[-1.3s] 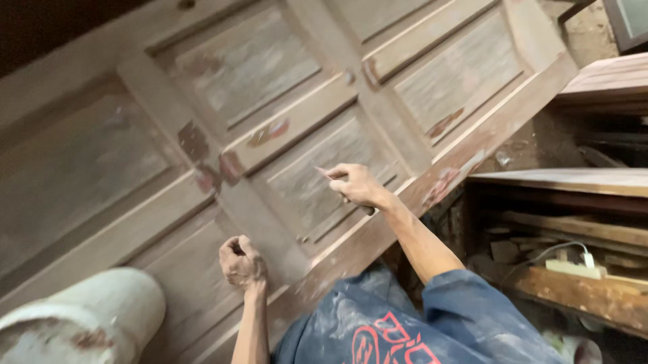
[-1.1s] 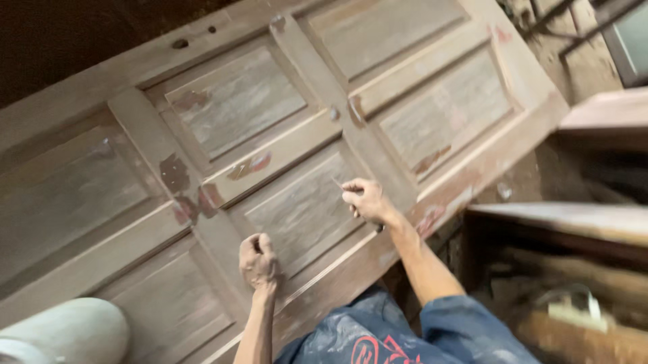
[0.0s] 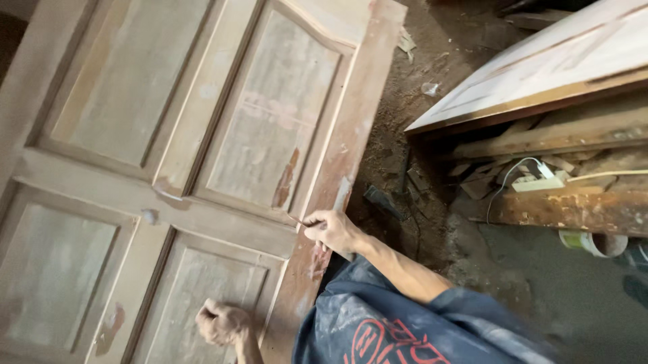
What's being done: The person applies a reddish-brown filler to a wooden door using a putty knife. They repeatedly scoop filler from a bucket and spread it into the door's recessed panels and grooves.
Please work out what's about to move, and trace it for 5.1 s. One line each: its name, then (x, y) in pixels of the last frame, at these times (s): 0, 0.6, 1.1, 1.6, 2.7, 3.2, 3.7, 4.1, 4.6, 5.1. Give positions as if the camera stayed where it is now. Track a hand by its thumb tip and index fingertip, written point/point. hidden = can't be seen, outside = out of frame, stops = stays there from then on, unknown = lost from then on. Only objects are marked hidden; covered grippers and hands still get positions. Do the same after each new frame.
putty knife: (318, 234) (385, 116) (377, 65) (301, 40) (124, 132) (188, 37) outside outside outside outside
left hand: (206, 300)/(209, 305) (292, 137)/(290, 146) (279, 110)/(281, 120) (277, 110)/(282, 120) (271, 110)/(277, 119) (278, 109)/(282, 118) (276, 108)/(280, 119) (277, 108)/(281, 119) (278, 110)/(282, 120) (274, 114)/(278, 124)
right hand: (306, 231)/(304, 224) (373, 101)/(368, 106) (364, 56)/(360, 59) (288, 37)/(285, 37) (123, 135)/(111, 138) (176, 43)/(161, 37) outside outside outside outside

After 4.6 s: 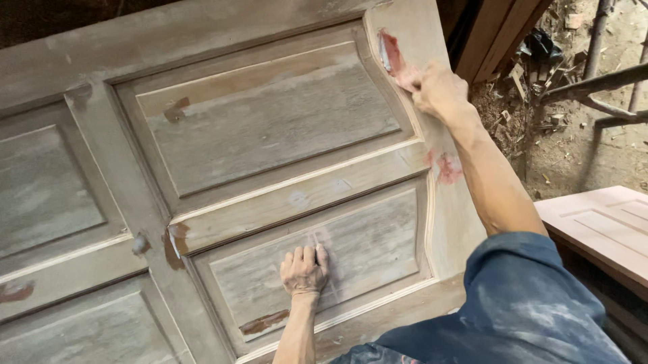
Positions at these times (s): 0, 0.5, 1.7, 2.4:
putty knife: (421, 87) (366, 94) (366, 90) (443, 86)
right hand: (419, 90)/(426, 83) (359, 84)/(389, 85) (359, 78)/(388, 84) (437, 86)/(435, 67)

